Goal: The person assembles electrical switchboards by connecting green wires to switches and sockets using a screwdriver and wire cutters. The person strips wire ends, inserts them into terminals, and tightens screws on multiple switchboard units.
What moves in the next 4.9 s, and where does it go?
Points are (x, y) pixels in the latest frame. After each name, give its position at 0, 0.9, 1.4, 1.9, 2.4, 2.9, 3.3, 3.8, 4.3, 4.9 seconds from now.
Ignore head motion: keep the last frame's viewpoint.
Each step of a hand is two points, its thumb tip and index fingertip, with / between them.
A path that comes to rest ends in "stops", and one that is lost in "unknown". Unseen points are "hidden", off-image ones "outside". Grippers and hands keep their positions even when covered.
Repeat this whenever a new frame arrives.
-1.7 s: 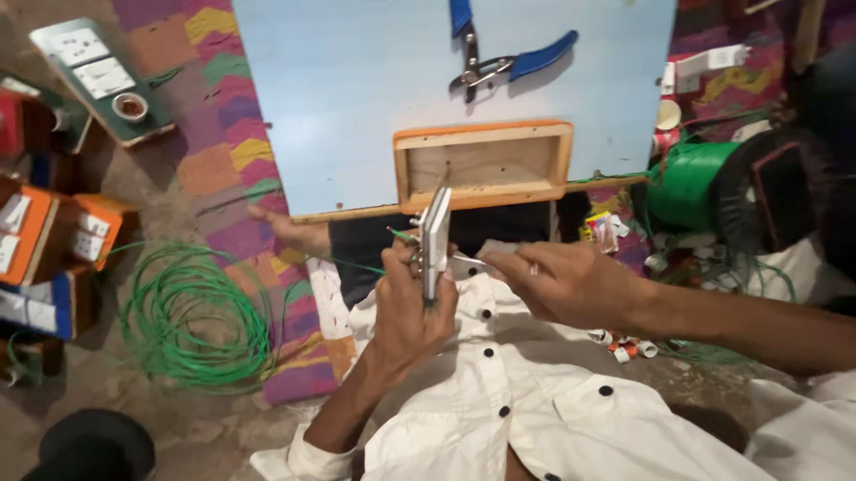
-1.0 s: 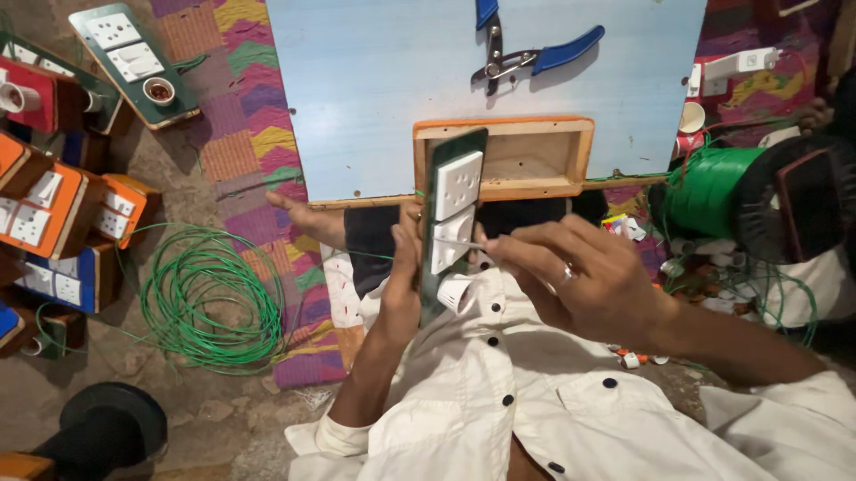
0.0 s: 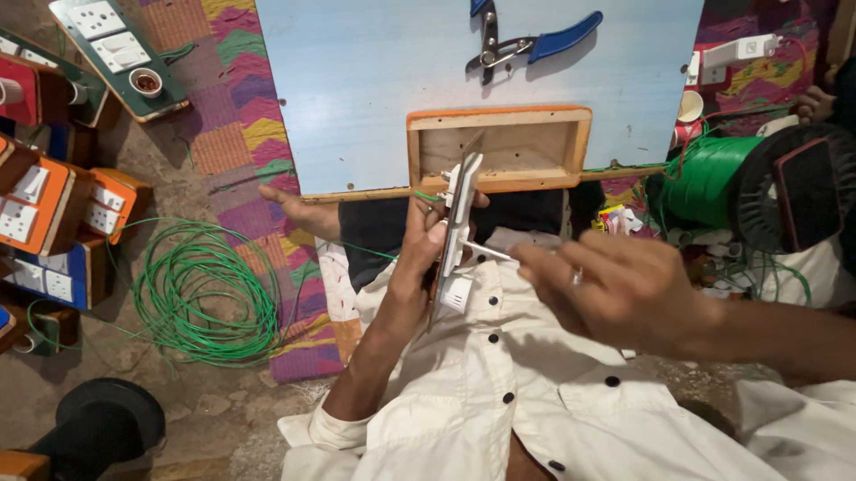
green switchboard panel with white switches: (455, 240) (463, 245) (462, 245) (455, 250) (447, 242) (455, 249) (453, 247) (469, 244) (458, 249) (468, 259)
screwdriver with yellow handle: (528, 265) (536, 264) (532, 262) (534, 263) (518, 265) (525, 273) (526, 265) (525, 283) (530, 280) (540, 274)
left hand: (438, 226)/(458, 188) (451, 241)/(453, 205) (453, 248)/(457, 209) (430, 242)/(460, 208) (426, 256)/(451, 213) (442, 264)/(458, 206) (441, 261)/(457, 206) (455, 272)/(461, 209) (444, 267)/(455, 216) (444, 241)/(483, 224)
right hand: (530, 270)/(517, 239) (535, 264)/(541, 248) (533, 266)/(527, 254) (534, 265)/(532, 264) (522, 281)/(515, 259) (526, 275)/(536, 266) (524, 275)/(535, 255) (518, 260)/(536, 284) (526, 288)/(520, 264) (549, 277)/(536, 281)

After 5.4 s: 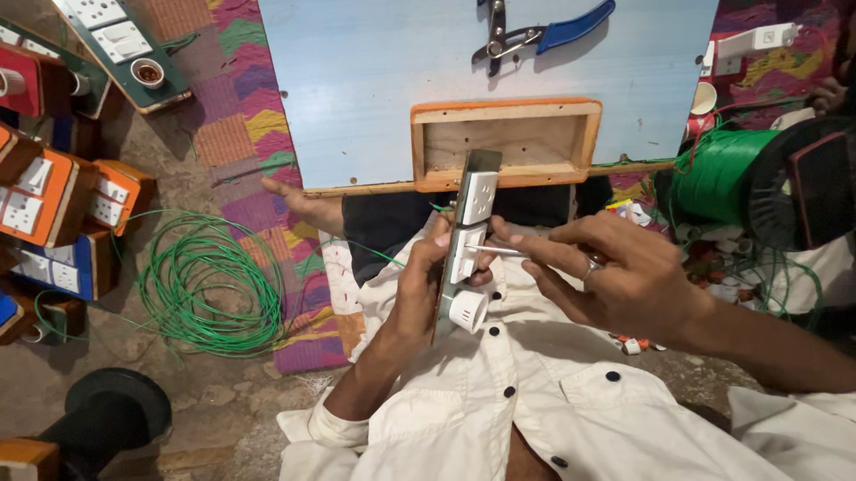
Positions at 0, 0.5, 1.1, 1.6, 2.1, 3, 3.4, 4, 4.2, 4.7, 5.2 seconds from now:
green switchboard panel with white switches: (467, 246) (467, 255) (492, 260) (497, 139) (512, 138) (503, 144) stops
screwdriver with yellow handle: (532, 255) (548, 270) (550, 292) hidden hidden hidden hidden (790, 119) (804, 124) (565, 180) (551, 197)
long green wire trailing from a loose coil: (383, 257) (385, 258) (401, 265) (384, 141) (389, 132) (364, 193) (363, 202) (392, 215) (400, 204) stops
left hand: (445, 236)/(483, 219) (454, 239)/(479, 227) (478, 272)/(480, 233) (510, 207)/(515, 126) (500, 203)/(536, 118) (479, 191)/(466, 146) (485, 191)/(470, 134) (515, 207)/(487, 222) (530, 176)/(515, 178) (507, 169)/(502, 160) (502, 167)/(499, 162)
right hand: (532, 264)/(522, 240) (561, 260)/(525, 259) (547, 279)/(524, 302) unknown

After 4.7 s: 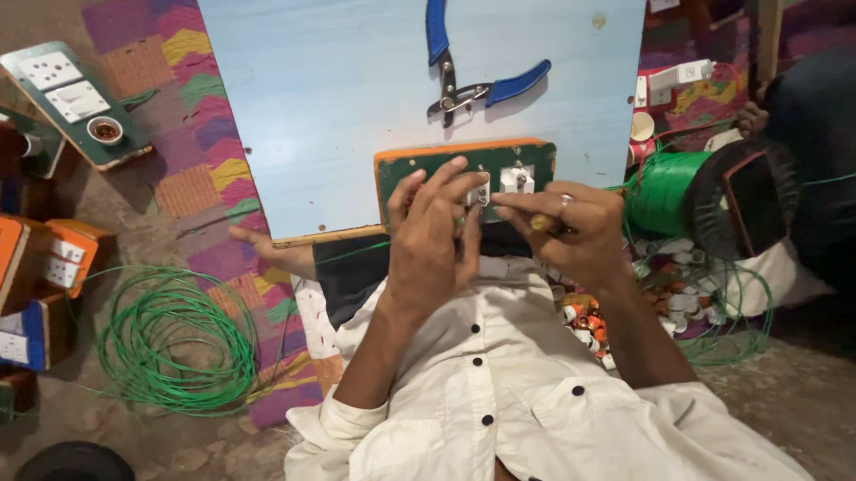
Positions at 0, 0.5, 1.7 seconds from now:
screwdriver with yellow handle: (527, 216) (516, 231) (546, 230)
right hand: (506, 212)/(506, 194) (498, 216)/(502, 205) (539, 223)/(558, 210)

